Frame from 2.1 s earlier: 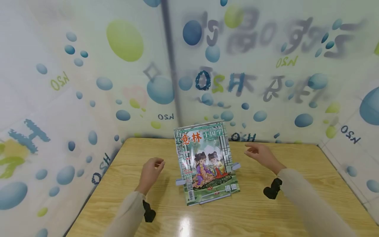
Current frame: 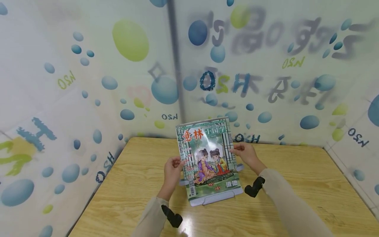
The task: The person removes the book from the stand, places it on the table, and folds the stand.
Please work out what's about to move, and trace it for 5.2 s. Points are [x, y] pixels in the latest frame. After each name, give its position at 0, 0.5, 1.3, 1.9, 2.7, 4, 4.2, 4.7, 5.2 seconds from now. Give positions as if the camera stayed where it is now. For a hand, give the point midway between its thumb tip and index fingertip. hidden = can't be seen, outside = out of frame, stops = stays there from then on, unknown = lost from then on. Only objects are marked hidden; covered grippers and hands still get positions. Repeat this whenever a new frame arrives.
green illustrated magazine: [208, 158] [207, 154] [208, 141] [215, 135] [244, 138] [292, 176] [299, 180] [309, 192] [314, 201]
left hand: [179, 160] [179, 157] [178, 145] [181, 139] [206, 137] [251, 164] [256, 167] [266, 179] [272, 189]
right hand: [229, 149] [229, 146] [233, 138] [243, 133] [275, 139] [327, 175] [331, 179] [339, 190] unknown

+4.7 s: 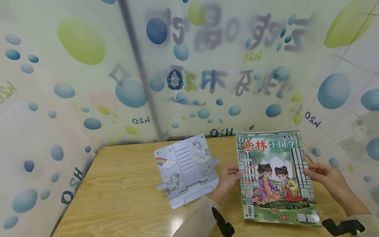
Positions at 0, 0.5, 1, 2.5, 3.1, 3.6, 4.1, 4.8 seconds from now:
green illustrated magazine: [276, 176] [281, 183] [281, 190] [281, 196] [274, 190] stops
left hand: [239, 170] [246, 179] [246, 184] [245, 190] [243, 189] [237, 182] [223, 175] [194, 166]

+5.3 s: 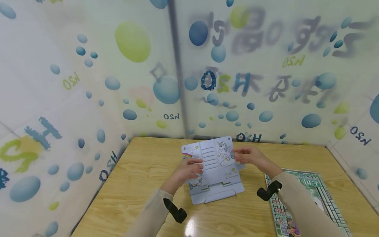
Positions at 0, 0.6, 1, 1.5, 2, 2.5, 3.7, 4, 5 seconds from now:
left hand: [199, 164] [181, 162] [179, 162] [182, 161] [182, 161] [183, 163] [184, 166] [185, 168] [188, 172]
right hand: [232, 153] [234, 148] [233, 150] [231, 151] [231, 152] [230, 151] [229, 149] [228, 148] [226, 147]

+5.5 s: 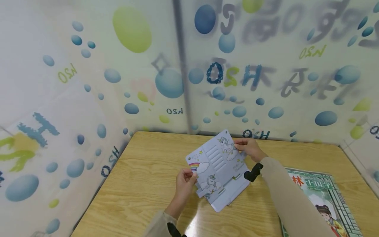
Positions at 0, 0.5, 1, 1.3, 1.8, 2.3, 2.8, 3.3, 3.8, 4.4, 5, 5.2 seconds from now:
right hand: [231, 144] [231, 144] [231, 144] [231, 144] [236, 145] [244, 168] [242, 183] [239, 187] [238, 186] [238, 186] [240, 184] [241, 184]

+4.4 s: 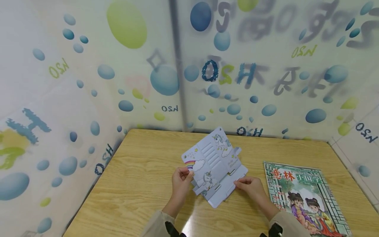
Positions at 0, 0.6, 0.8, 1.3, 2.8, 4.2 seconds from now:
lavender unicorn book stand: [214, 167] [215, 167] [215, 168] [216, 169] [218, 174] [220, 175]
left hand: [188, 172] [190, 175] [191, 177] [193, 180] [202, 189] [209, 194]
right hand: [233, 182] [235, 180] [236, 180] [237, 179] [240, 176] [242, 174]

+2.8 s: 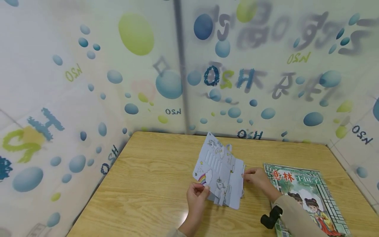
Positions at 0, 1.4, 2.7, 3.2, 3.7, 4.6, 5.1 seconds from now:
left hand: [203, 187] [211, 192] [201, 191] [195, 163] [199, 157] [203, 157] [212, 154]
right hand: [240, 176] [242, 174] [246, 174] [225, 183] [208, 188] [208, 186] [216, 184]

